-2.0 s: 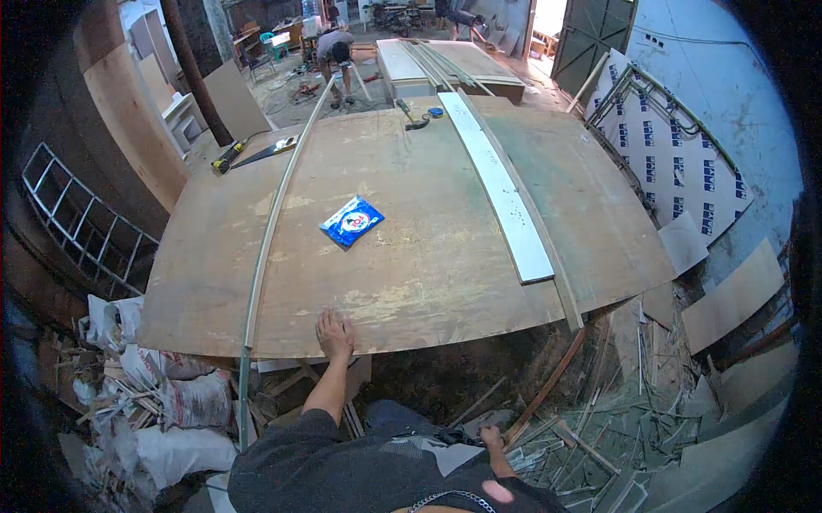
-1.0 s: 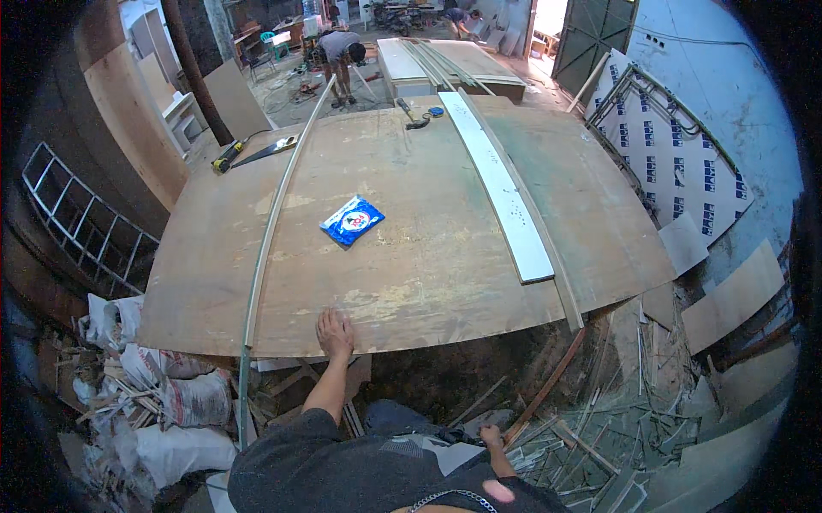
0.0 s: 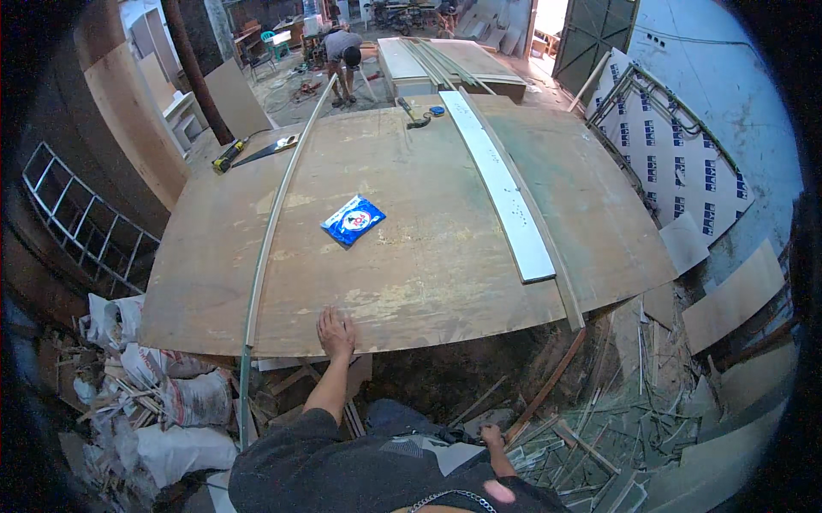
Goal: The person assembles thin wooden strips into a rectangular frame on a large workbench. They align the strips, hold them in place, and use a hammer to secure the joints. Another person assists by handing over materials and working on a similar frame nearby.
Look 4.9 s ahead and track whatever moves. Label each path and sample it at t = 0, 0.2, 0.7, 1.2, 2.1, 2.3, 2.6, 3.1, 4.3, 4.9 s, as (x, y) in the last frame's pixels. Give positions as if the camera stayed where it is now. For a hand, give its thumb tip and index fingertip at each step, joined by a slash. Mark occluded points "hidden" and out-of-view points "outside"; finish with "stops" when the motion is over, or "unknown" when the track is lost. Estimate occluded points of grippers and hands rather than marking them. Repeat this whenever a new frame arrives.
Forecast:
right hand: (481, 424)/(481, 426) (481, 426)/(485, 428) (479, 424)/(479, 428) (481, 426)/(482, 427) (482, 424)/(485, 430) (482, 423)/(485, 428) (481, 424)/(481, 428) (483, 426)/(483, 430) (474, 428)/(476, 429) (454, 429)/(455, 430)

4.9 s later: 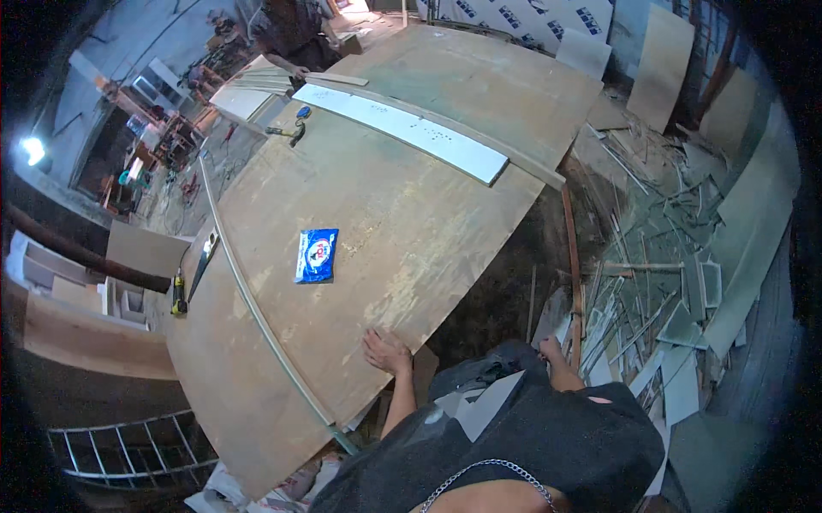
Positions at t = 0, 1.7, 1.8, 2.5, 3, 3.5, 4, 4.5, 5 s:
left hand: (390, 331)/(371, 329) (485, 228)/(462, 220) (492, 225)/(468, 216) (487, 227)/(466, 219) (477, 231)/(456, 222) stops
right hand: (540, 342)/(541, 342) (601, 297)/(599, 300) (601, 319)/(600, 324) (598, 319)/(595, 321) (612, 293)/(609, 298) (603, 280)/(602, 283) stops

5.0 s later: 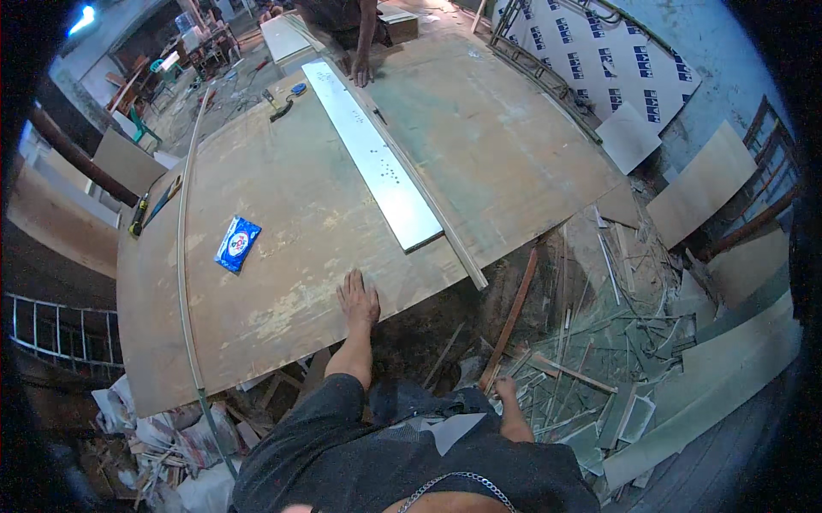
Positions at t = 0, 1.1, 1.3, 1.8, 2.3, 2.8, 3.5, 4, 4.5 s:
left hand: (371, 287)/(357, 271) (371, 287)/(357, 270) (373, 286)/(358, 270) (373, 285)/(359, 270) (372, 286)/(358, 271) (372, 286)/(357, 270) (373, 287)/(358, 271) (366, 271)/(346, 256) (363, 240)/(345, 226)
right hand: (496, 380)/(493, 379) (495, 377)/(495, 379) (496, 379)/(495, 379) (496, 379)/(494, 380) (494, 376)/(493, 378) (496, 380)/(495, 380) (548, 332)/(547, 332) (503, 270)/(506, 276) (433, 180)/(437, 181)

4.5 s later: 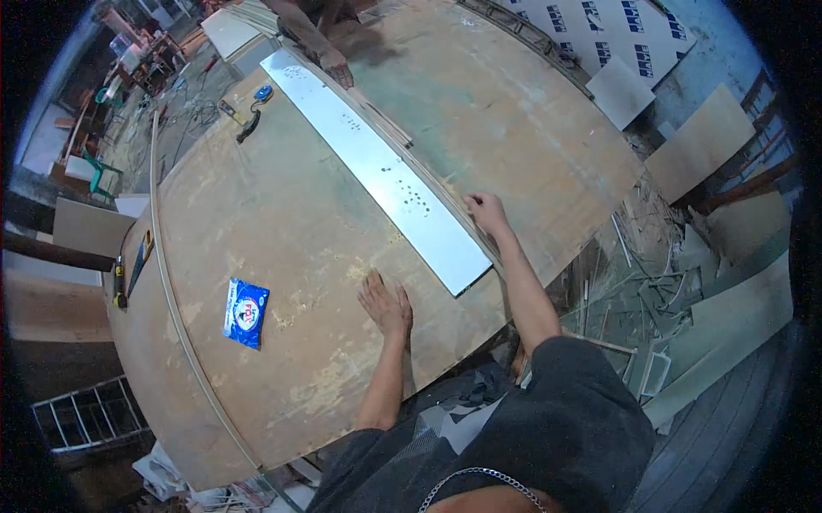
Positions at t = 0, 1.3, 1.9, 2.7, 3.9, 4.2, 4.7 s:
thin wooden strip: (370, 109) (364, 104) (370, 110) (391, 131) (421, 153) (430, 156) (439, 162)
right hand: (466, 198)/(467, 196) (419, 154)/(427, 151) (430, 164)/(438, 162) (453, 188)/(462, 185) (484, 221)/(488, 221) (491, 227)/(493, 227) (494, 237)/(500, 237)

